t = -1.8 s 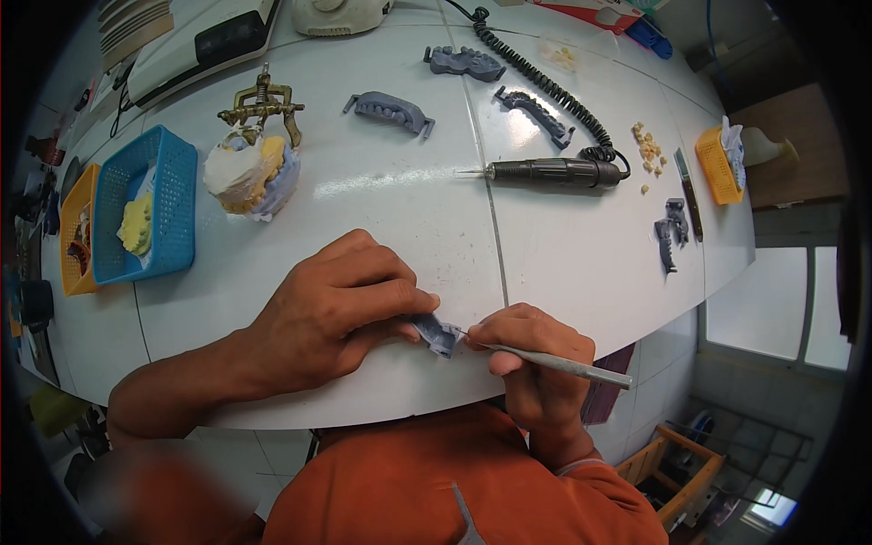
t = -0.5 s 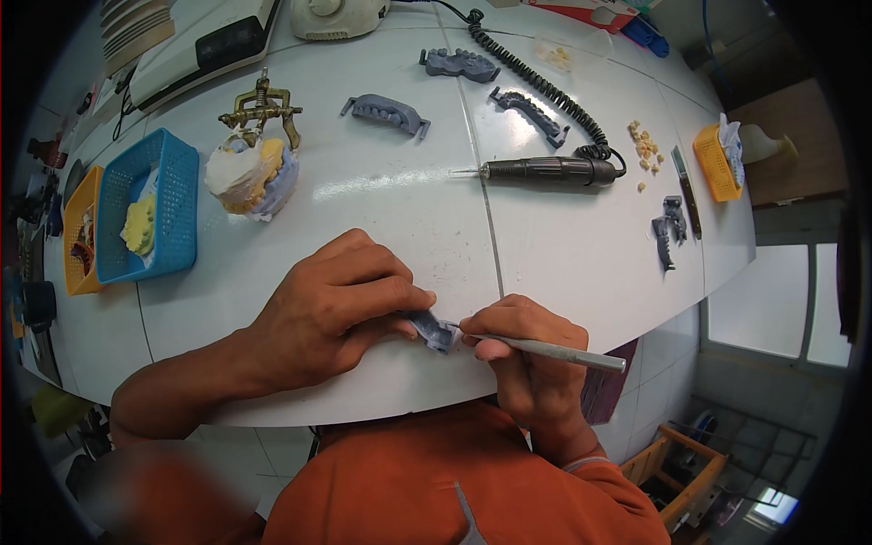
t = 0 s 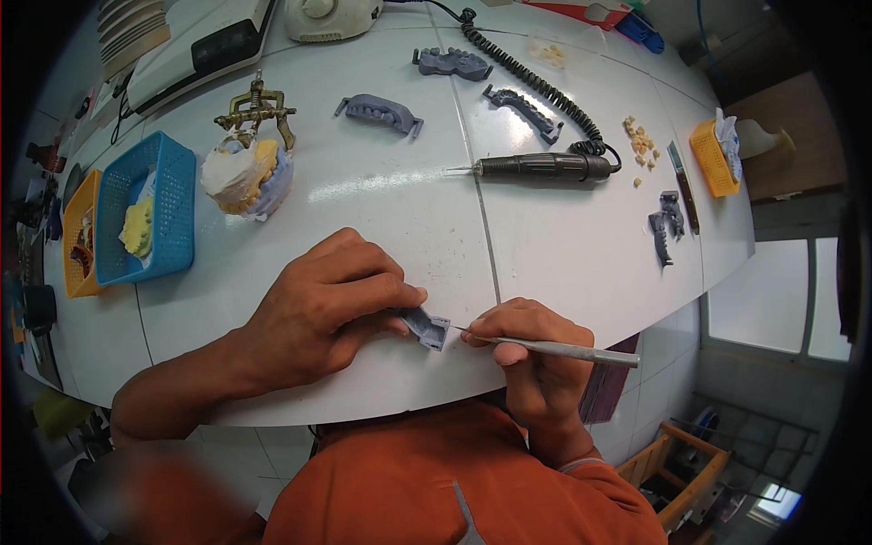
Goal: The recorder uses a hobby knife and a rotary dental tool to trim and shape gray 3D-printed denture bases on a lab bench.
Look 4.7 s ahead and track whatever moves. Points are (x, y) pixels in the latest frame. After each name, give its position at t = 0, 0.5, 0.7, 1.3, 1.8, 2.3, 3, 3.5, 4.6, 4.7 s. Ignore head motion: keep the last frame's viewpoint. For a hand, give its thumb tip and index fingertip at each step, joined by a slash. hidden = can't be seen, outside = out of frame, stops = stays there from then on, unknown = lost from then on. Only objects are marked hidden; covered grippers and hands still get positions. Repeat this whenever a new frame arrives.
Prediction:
gray 3D-printed denture base: (421, 326) (421, 326) (421, 326) (421, 327) (420, 326) (408, 307) (419, 288) (414, 285) (395, 272) (396, 271)
silver hobby knife: (548, 347) (541, 349) (540, 349) (519, 392) (565, 351) (537, 354) (549, 346) (560, 327) (462, 203) (462, 201)
right hand: (480, 346)/(481, 329) (464, 346)/(472, 325) (462, 349)/(471, 328) (446, 365)/(456, 338) (517, 360)/(500, 324) (465, 355)/(475, 327) (483, 356)/(488, 337) (518, 357)/(499, 349) (461, 231)/(503, 215) (461, 228)/(500, 209)

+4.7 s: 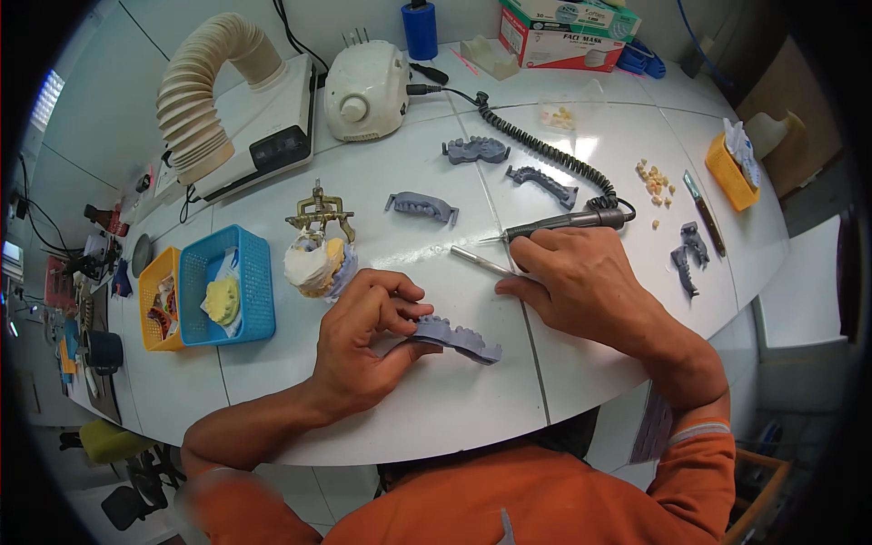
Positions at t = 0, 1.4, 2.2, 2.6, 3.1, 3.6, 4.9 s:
gray 3D-printed denture base: (448, 335) (456, 311) (460, 311) (462, 311) (461, 313) (455, 325) (453, 308)
silver hobby knife: (500, 271) (474, 267) stops
left hand: (430, 346)/(403, 331) (430, 340)/(406, 326) (433, 337)/(411, 321) (433, 339)/(410, 323) (433, 344)/(408, 328) (440, 345)/(419, 316) (435, 345)/(429, 294)
right hand: (501, 294)/(533, 273) (487, 322)/(476, 288) (481, 325)/(479, 293) (482, 325)/(482, 295) (488, 325)/(476, 293) (486, 332)/(469, 304) (480, 327)/(472, 290)

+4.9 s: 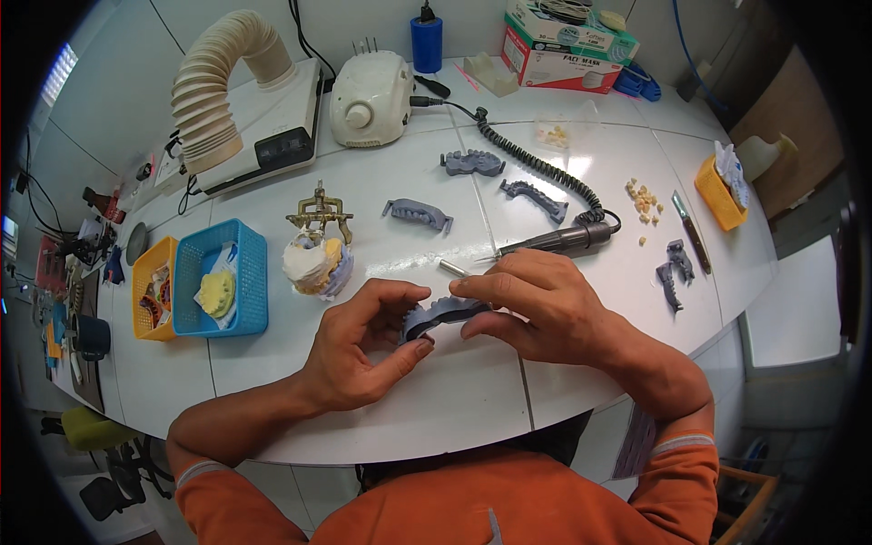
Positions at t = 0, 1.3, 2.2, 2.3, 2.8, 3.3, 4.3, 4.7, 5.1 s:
gray 3D-printed denture base: (444, 312) (437, 318) (450, 338) (447, 338) (443, 337) (422, 324) (424, 319) (424, 325) (435, 328)
silver hobby knife: (463, 275) (468, 277) (459, 273) (457, 271) (459, 274) (487, 284) (594, 167) (574, 166) (574, 166)
left hand: (425, 348)/(421, 298) (425, 348)/(420, 310) (437, 381)/(442, 305) (439, 385)/(444, 302) (444, 389)/(449, 292) (435, 372)/(422, 282) (436, 369)/(428, 279) (441, 374)/(421, 279) (454, 377)/(425, 286)
right hand: (469, 331)/(464, 295) (473, 326)/(466, 310) (475, 321)/(458, 292) (471, 324)/(453, 293) (471, 321)/(462, 294) (511, 286)/(526, 276) (611, 170)/(608, 169) (532, 219)/(542, 198) (538, 268)/(523, 240)

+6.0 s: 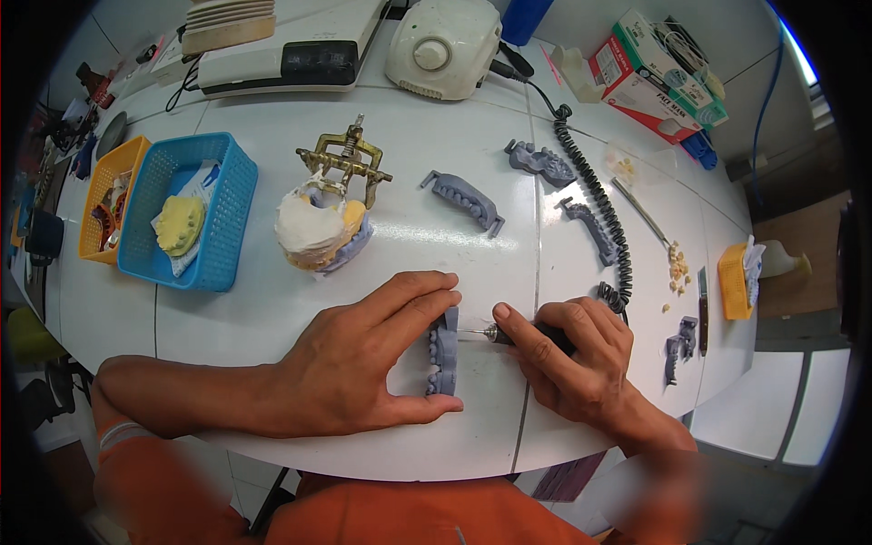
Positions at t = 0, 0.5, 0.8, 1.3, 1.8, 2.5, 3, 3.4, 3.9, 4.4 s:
black rotary dental handpiece with coiled cord: (550, 338) (549, 340) (548, 342) (548, 345) (548, 347) (549, 348) (546, 357) (547, 352) (549, 350) (551, 343)
right hand: (518, 343)/(498, 308) (521, 345)/(496, 312) (513, 347)/(494, 315) (515, 351)/(493, 320) (519, 352)/(493, 320) (508, 355)/(491, 323) (508, 360)/(487, 330) (507, 356)/(489, 325) (505, 352)/(491, 321) (505, 347)/(493, 315)

